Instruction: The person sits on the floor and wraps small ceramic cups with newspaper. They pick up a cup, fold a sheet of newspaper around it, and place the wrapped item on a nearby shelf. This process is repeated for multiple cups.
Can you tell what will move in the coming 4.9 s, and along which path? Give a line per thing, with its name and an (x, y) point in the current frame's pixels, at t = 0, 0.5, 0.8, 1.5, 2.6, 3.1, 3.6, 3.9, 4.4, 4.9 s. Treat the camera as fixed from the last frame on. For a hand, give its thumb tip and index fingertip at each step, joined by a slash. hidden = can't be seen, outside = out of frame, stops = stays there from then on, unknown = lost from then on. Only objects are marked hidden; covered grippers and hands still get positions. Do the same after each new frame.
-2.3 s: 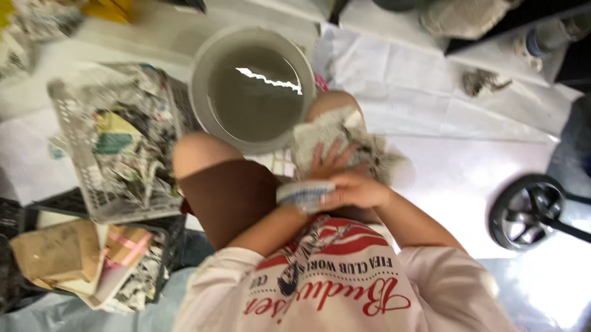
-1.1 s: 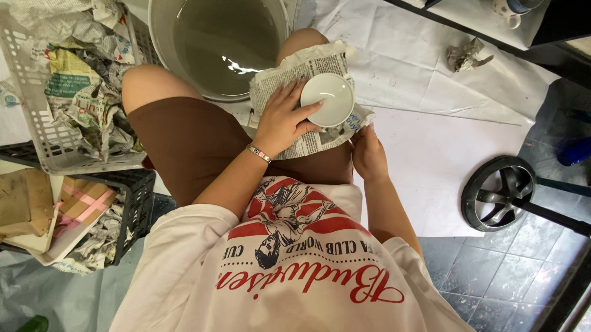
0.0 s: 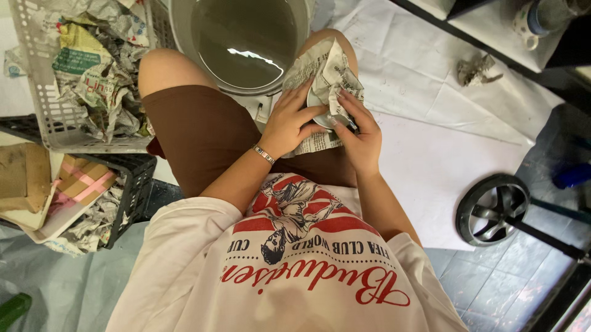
small white ceramic cup: (325, 113) (147, 152) (155, 165) (206, 126) (191, 124) (193, 124) hidden hidden hidden hidden
sheet of printed newspaper: (323, 90) (102, 111) (92, 170) (182, 113) (172, 121) (176, 120) (171, 129) (169, 132) (193, 121) (177, 133)
left hand: (326, 131)/(326, 106) (152, 180)/(123, 154) (161, 189)/(134, 174) (217, 158)/(206, 138) (194, 139)/(187, 148) (206, 142)/(205, 148) (215, 109)/(187, 94) (201, 85)/(198, 103) (177, 69)/(149, 44) (202, 102)/(169, 73)
right hand: (336, 124)/(340, 99) (181, 139)/(160, 118) (181, 133)/(163, 126) (253, 125)/(244, 116) (224, 156)/(207, 131) (224, 165)/(208, 132) (225, 161)/(218, 149) (226, 161)/(208, 149) (225, 160)/(205, 150) (226, 161)/(210, 151)

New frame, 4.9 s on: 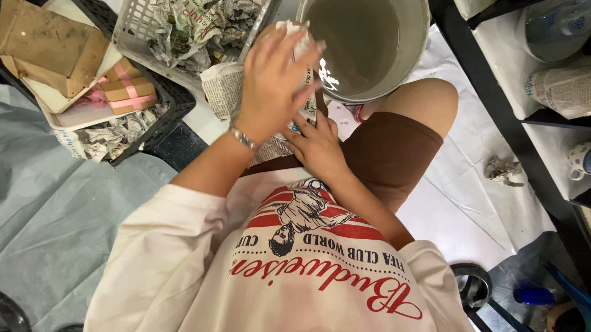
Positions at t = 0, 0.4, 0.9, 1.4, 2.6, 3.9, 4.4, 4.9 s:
small white ceramic cup: hidden hidden hidden hidden hidden (275, 94) (279, 94) (281, 82)
sheet of printed newspaper: (268, 100) (280, 104) (284, 100) (288, 96) (292, 91) (272, 86) (281, 86) (272, 82)
left hand: (309, 86)/(306, 49) (294, 100)/(282, 46) (293, 98)/(282, 55) (287, 82)/(289, 63) (288, 88)/(291, 73) (288, 150)/(262, 132) (270, 132)/(258, 127) (274, 122)/(277, 112)
right hand: (289, 146)/(281, 129) (306, 163)/(300, 130) (315, 147)/(299, 134) (312, 149)/(297, 136) (295, 106)/(312, 92) (294, 101)/(303, 92) (297, 100)/(306, 91) (297, 92)/(303, 89)

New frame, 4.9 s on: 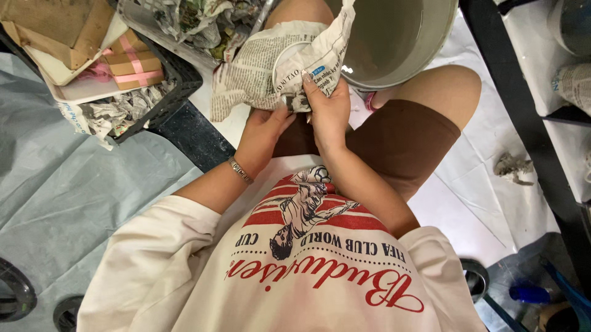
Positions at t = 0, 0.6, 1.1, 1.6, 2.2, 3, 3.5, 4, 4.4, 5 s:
small white ceramic cup: (291, 66) (289, 69) hidden hidden hidden (279, 122) (301, 109) (326, 94) (338, 94) (341, 99)
sheet of printed newspaper: (282, 66) (283, 59) (306, 51) (301, 52) (305, 66) (277, 103) (295, 88) (313, 85) (331, 72) (336, 84)
left hand: (282, 110)/(285, 99) (278, 91)/(281, 101) (301, 92)/(297, 70) (302, 100)/(304, 73) (247, 81)/(252, 66) (266, 97)/(253, 80) (225, 35)/(232, 33) (307, 116)/(307, 84) (325, 115)/(330, 108) (332, 127)/(339, 119)
right hand: (308, 78)/(313, 75) (302, 82)/(307, 82) (311, 83)/(312, 77) (315, 85)/(314, 78) (322, 95)/(321, 86) (312, 126)/(311, 116) (323, 113)/(319, 105) (335, 111)/(331, 101) (347, 108)/(347, 94) (363, 115)/(363, 101)

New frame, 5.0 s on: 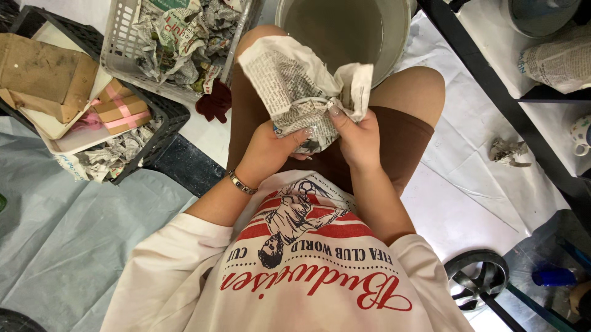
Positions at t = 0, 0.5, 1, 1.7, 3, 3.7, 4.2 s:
small white ceramic cup: (312, 105) (325, 147) hidden hidden hidden hidden hidden
sheet of printed newspaper: (305, 92) (329, 127) (346, 150) (336, 151) (328, 104) (334, 113) (313, 134)
left hand: (306, 132)/(312, 124) (305, 161)/(313, 149) (313, 166)/(304, 158) (309, 160)/(305, 154) (300, 128)/(312, 112) (319, 128)/(326, 120) (308, 140)/(319, 133)
right hand: (336, 117)/(335, 104) (428, 70)/(413, 17) (346, 124)/(320, 68) (349, 136)/(334, 131) (299, 174)/(313, 125) (366, 115)/(352, 95) (321, 164)/(315, 128)

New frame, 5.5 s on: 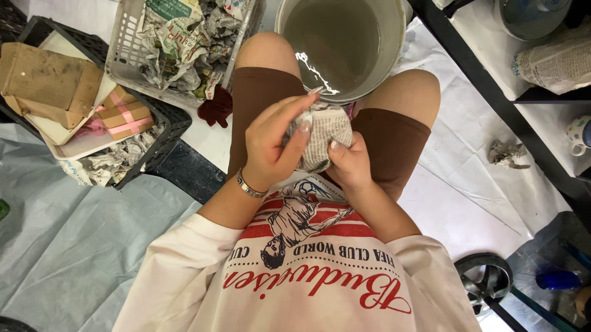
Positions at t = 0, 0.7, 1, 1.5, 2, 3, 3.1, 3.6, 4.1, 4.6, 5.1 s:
sheet of printed newspaper: (321, 135) (317, 131) (316, 140) (317, 110) (321, 111) (324, 121) (325, 123) (339, 133) (359, 110) (468, 10) outside
left hand: (304, 120)/(309, 95) (287, 109)/(297, 94) (296, 118)/(307, 103) (325, 131)/(270, 76) (309, 114)/(303, 77) (290, 107)/(317, 111) (292, 110)/(318, 114) (305, 110)/(336, 87) (311, 101)/(313, 78) (311, 123)/(311, 108) (307, 108)/(310, 98)
right hand: (333, 144)/(318, 128) (328, 130)/(330, 110) (325, 134)/(314, 119) (337, 120)/(333, 98) (353, 110)/(331, 90) (360, 115)/(341, 93) (358, 114)/(340, 92) (359, 132)/(344, 114) (382, 116)/(375, 94) (482, 15)/(484, 0) outside

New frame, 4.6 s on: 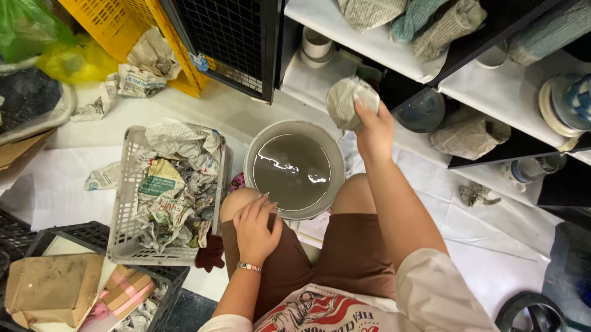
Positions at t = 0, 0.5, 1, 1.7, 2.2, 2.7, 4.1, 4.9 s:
sheet of printed newspaper: (351, 103) (339, 89) (335, 83) (332, 76) (328, 63) stops
crumpled newspaper with green and yellow print: (162, 196) (162, 196) (162, 196) (162, 196) (162, 196) (162, 196) (164, 211) (154, 211)
left hand: (277, 216)/(273, 205) (268, 208)/(267, 200) (266, 205)/(266, 197) (267, 206)/(266, 197) (263, 202)/(261, 195) (201, 228)/(202, 226) (205, 215)/(202, 212) (189, 203)/(190, 194)
right hand: (361, 105)/(359, 94) (343, 76)/(346, 76) (346, 72)/(354, 69) (328, 93)/(346, 73) (327, 124)/(332, 96) (353, 183)/(353, 166) (221, 227)/(208, 221) (223, 226)/(210, 221)

